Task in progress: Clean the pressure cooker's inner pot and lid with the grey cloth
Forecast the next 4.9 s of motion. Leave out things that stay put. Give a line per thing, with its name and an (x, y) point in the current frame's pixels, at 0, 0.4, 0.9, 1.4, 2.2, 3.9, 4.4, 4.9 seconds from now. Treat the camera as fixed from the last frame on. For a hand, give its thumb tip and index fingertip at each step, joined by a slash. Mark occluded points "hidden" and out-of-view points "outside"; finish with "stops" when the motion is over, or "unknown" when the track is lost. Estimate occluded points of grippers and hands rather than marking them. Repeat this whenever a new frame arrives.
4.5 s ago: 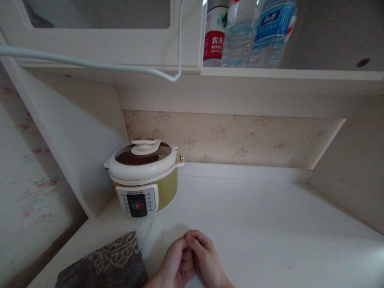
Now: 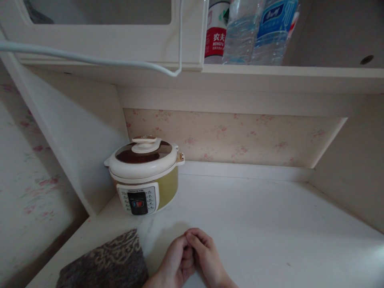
green and white pressure cooker body: (148, 191) (148, 191) (148, 191) (148, 191) (143, 187) (204, 202) (212, 201) (220, 199)
white and brown cooker lid: (143, 158) (143, 158) (143, 158) (143, 158) (143, 158) (206, 166) (263, 130) hidden
right hand: (187, 234)/(184, 240) (188, 233)/(184, 239) (188, 233)/(184, 239) (189, 233)/(185, 239) (179, 156)/(177, 160) (192, 142)/(197, 145) (261, 106)/(253, 118) unknown

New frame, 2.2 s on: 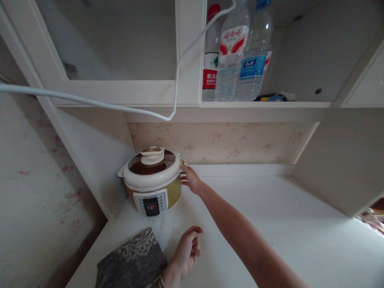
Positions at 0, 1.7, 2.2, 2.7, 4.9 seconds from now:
green and white pressure cooker body: (155, 193) (206, 202) (212, 200) (218, 198) (225, 194)
white and brown cooker lid: (152, 166) (206, 173) (247, 148) hidden (292, 216)
black and copper inner pot: hidden hidden (214, 172) (214, 172) (226, 163)
left hand: (200, 234)/(201, 232) (175, 171)/(177, 166) (182, 171)/(183, 166) (187, 170)/(188, 165) (208, 163)/(209, 157)
right hand: (183, 164)/(181, 167) (193, 153)/(197, 154) (247, 125)/(241, 131) unknown

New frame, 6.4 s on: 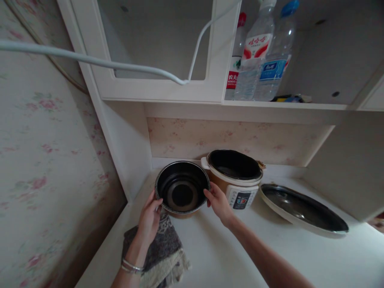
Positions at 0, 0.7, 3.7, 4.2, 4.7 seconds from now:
black and copper inner pot: (182, 190) (178, 192) (180, 200) stops
grey patterned cloth: (159, 252) (159, 252) (167, 193) (172, 199) (178, 207)
left hand: (162, 199)/(158, 187) (160, 194)/(158, 186) (152, 188)/(157, 186) stops
right hand: (204, 189)/(204, 184) (190, 197)/(188, 189) (166, 197)/(166, 193) unknown

